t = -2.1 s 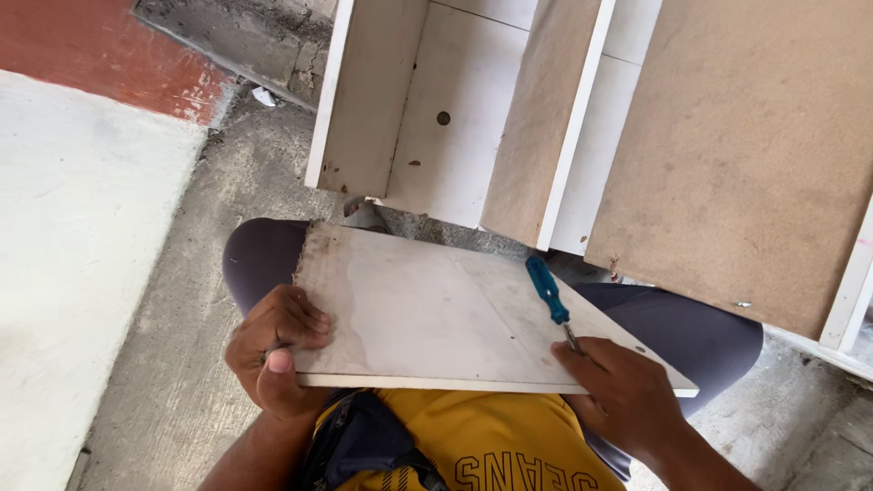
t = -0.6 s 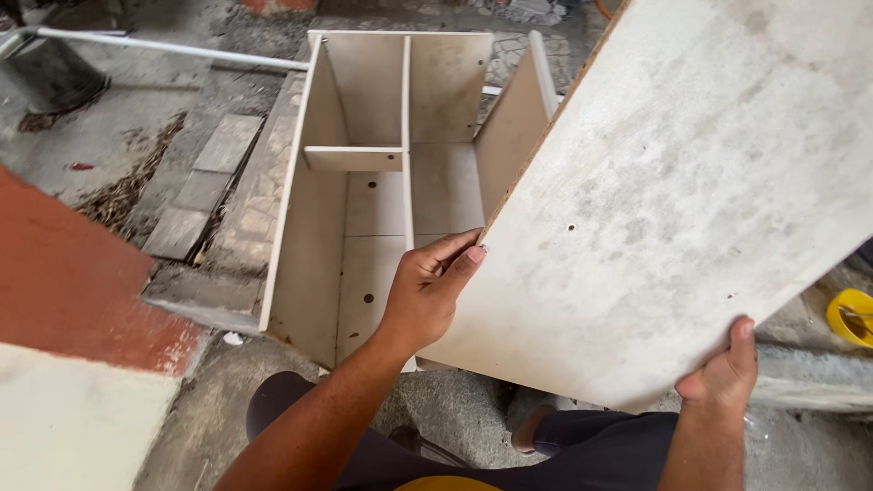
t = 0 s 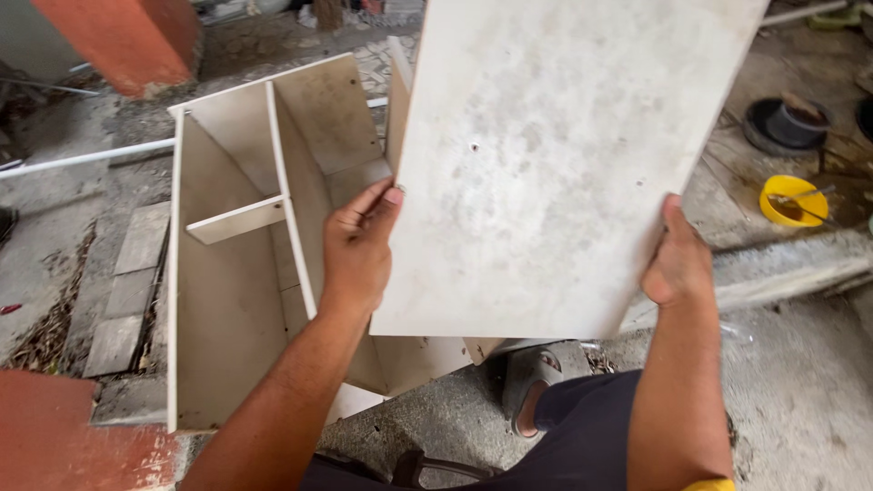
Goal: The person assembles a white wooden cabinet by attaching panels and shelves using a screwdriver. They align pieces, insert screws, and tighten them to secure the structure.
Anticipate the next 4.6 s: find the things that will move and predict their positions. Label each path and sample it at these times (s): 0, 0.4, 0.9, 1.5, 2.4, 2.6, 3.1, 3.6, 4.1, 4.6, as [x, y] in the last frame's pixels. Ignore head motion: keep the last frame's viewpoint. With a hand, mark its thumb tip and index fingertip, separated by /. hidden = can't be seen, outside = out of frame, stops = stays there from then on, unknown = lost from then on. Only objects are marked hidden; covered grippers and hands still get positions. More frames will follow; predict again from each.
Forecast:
white wooden panel: [546, 157] [623, 161] [692, 200] [645, 238] [617, 242] stops
blue-handled screwdriver: hidden hidden [675, 310] hidden hidden hidden hidden hidden [525, 332] [526, 333]
brown board with white trim: [398, 116] [398, 116] [398, 116] [398, 116] [398, 116] [398, 116] [455, 246] [443, 232] [443, 221] [449, 220]
white wooden cabinet: [286, 239] [286, 239] [286, 239] [286, 239] [286, 239] [286, 239] [286, 239] [286, 239] [286, 239] [298, 277]
left hand: [399, 196]/[400, 179] [477, 83]/[478, 62] [484, 294]/[463, 236] [364, 336]/[335, 290] [308, 371]/[304, 367] [354, 406]/[355, 410] [369, 409]/[373, 412] [376, 411]/[379, 414] [356, 377]/[315, 355] [354, 369]/[325, 347]
right hand: [676, 196]/[651, 205] [756, 195]/[727, 205] [757, 264]/[731, 271] [684, 279]/[673, 295] [685, 255]/[684, 245] [589, 283]/[588, 273] [533, 309]/[524, 308] [519, 309]/[515, 314] [530, 320]/[534, 334] [530, 317]/[534, 317]

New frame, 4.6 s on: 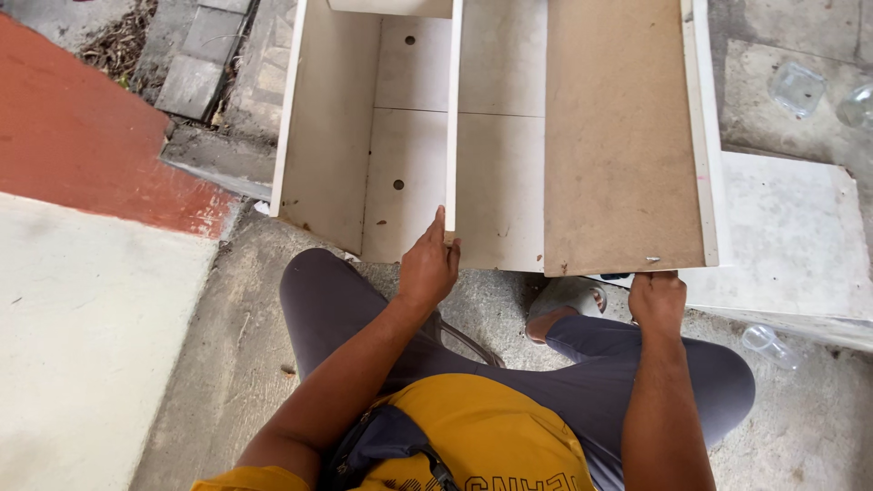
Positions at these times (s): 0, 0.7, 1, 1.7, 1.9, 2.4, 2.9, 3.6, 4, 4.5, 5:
blue-handled screwdriver: [642, 283] [666, 291] [678, 293] [712, 296] [723, 297] [751, 299] [662, 292] [520, 282] [555, 272] [537, 276] [529, 276]
brown board with white trim: [625, 123] [634, 122] [631, 126] [649, 149] [666, 152] [691, 132] [694, 137] [695, 109] [716, 96] [699, 103] [693, 103]
white wooden cabinet: [443, 116] [446, 115] [444, 117] [433, 95] stops
left hand: [456, 241]/[436, 205] [458, 248]/[440, 212] [457, 249]/[438, 211] [471, 294]/[452, 254] [536, 317]/[534, 280] [717, 287]/[763, 226] [662, 252]/[720, 211] [690, 273]/[702, 206] [701, 274]/[723, 199] [702, 265]/[724, 194] [703, 263]/[727, 191]
right hand: [645, 267]/[646, 268] [728, 260]/[698, 286] [726, 244]/[707, 283] [701, 245]/[721, 237] [696, 250]/[717, 238] [826, 280]/[799, 276] [697, 318]/[685, 308] [530, 301]/[531, 314] [548, 283]/[542, 299] [542, 295]/[537, 311] [538, 305]/[533, 319]

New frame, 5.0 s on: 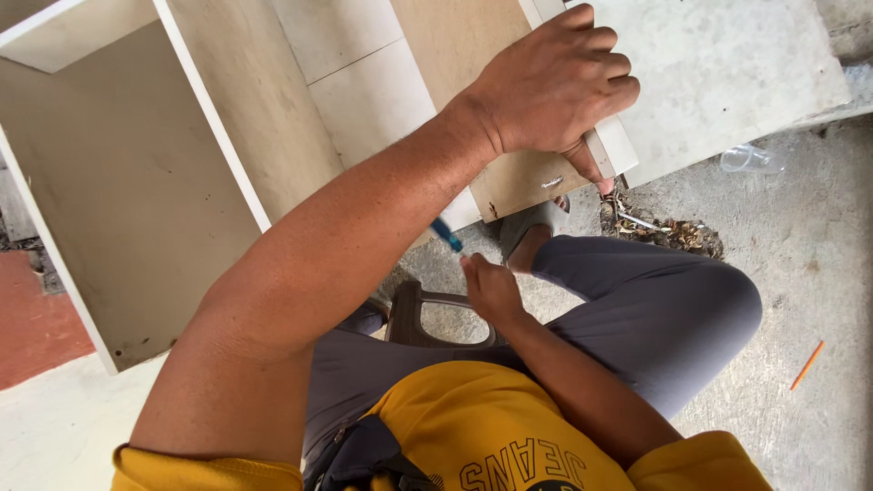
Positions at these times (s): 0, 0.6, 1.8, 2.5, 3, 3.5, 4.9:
blue-handled screwdriver: [452, 240] [451, 244] [386, 132] [370, 83] [380, 58] [366, 82] outside
brown board with white trim: [471, 48] [471, 34] [471, 27] outside outside outside hidden
left hand: [593, 202]/[595, 99] [595, 201]/[597, 99] [598, 205]/[606, 105] [614, 235]/[661, 123] [633, 209]/[656, 130] [636, 213]/[644, 136] unknown
right hand: [470, 269]/[474, 280] [460, 262]/[466, 278] [403, 184]/[406, 193] [384, 117]/[389, 144] [385, 99]/[391, 120] [375, 113]/[381, 141] outside/[356, 6]

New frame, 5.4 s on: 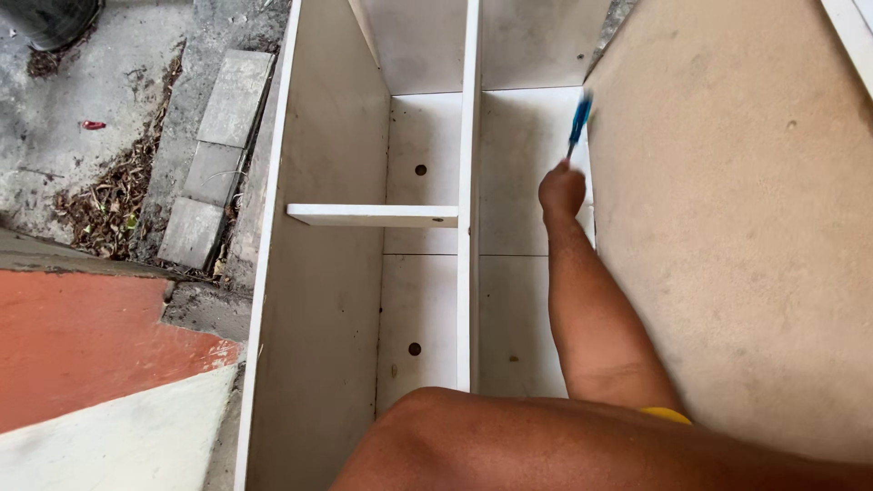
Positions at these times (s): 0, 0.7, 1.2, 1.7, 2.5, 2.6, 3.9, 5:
blue-handled screwdriver: [577, 130] [561, 440] outside outside outside outside outside [559, 423]
brown board with white trim: hidden [746, 183] [808, 257] [821, 240] outside outside [862, 312] [862, 312]
right hand: [560, 162]/[547, 180] [597, 488]/outside outside outside outside outside outside [560, 461]/[562, 466]

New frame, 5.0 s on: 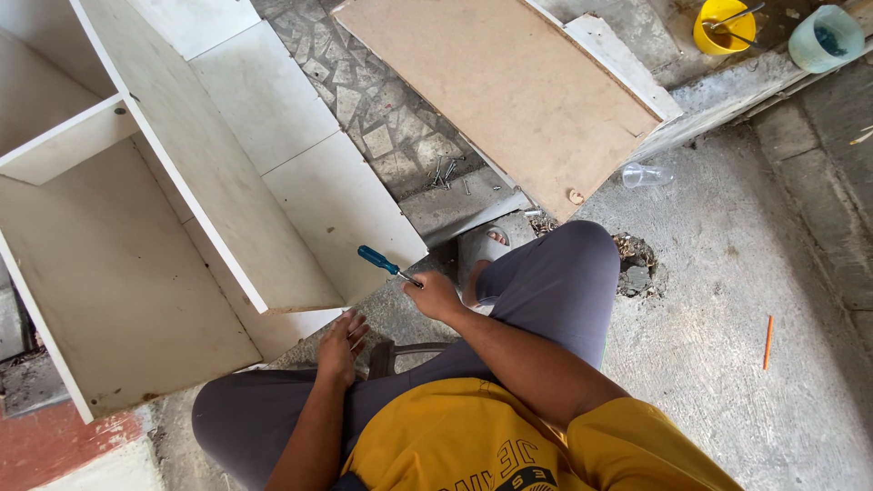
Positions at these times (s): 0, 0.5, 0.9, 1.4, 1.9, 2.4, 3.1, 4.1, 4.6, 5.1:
blue-handled screwdriver: [387, 265] [389, 267] [388, 267] [388, 265] [390, 249] [399, 267] [356, 147] outside outside outside
white wooden cabinet: [184, 164] [184, 164] [184, 164] [184, 164] [184, 164] [202, 222] [173, 210] outside outside outside
left hand: [345, 317]/[353, 311] [352, 315]/[360, 310] [358, 313]/[365, 310] [354, 311]/[362, 303] [247, 375]/[254, 357] [107, 410]/[72, 392] [66, 336]/[13, 325] outside outside outside
right hand: [402, 287]/[414, 294] [405, 286]/[415, 292] [407, 285]/[422, 296] [411, 285]/[420, 299] [401, 279]/[412, 297] [396, 288]/[404, 299] [347, 170]/[350, 177] [51, 13]/[67, 13] [45, 1]/outside outside/[95, 1]

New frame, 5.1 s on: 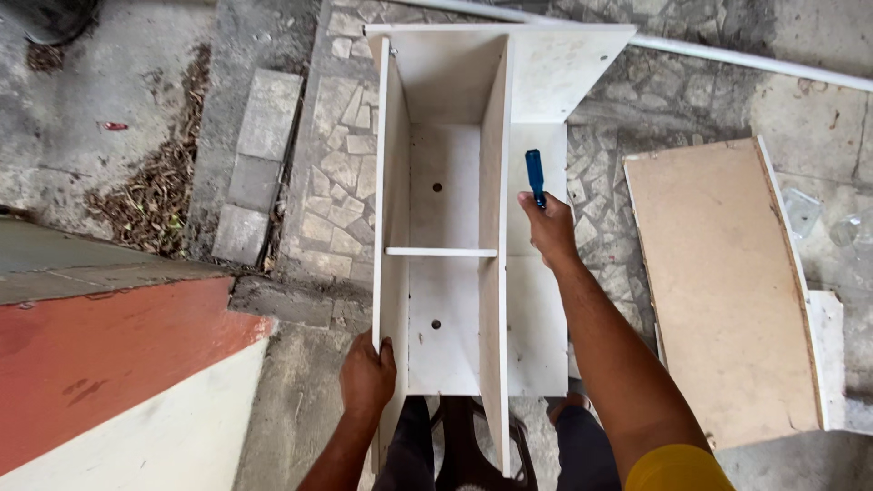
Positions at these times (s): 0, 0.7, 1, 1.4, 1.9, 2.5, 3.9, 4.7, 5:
blue-handled screwdriver: [537, 185] [520, 339] [521, 339] [523, 358] [544, 386] [540, 457] [456, 324] [455, 316] [457, 316]
white wooden cabinet: [471, 245] [471, 262] [457, 293] [454, 337] [436, 398] [436, 398] [437, 376] stops
left hand: [386, 341]/[380, 334] [374, 335]/[359, 317] [357, 406]/[318, 368] outside [370, 456]/[341, 432] outside [455, 343]/[468, 344] [454, 333]/[467, 337] [461, 331]/[468, 335]
right hand: [521, 197]/[525, 210] [525, 355]/[526, 345] [527, 365]/[522, 361] [531, 383]/[526, 377] [538, 404]/[541, 410] [529, 457]/[528, 455] [472, 441]/[484, 397] stops

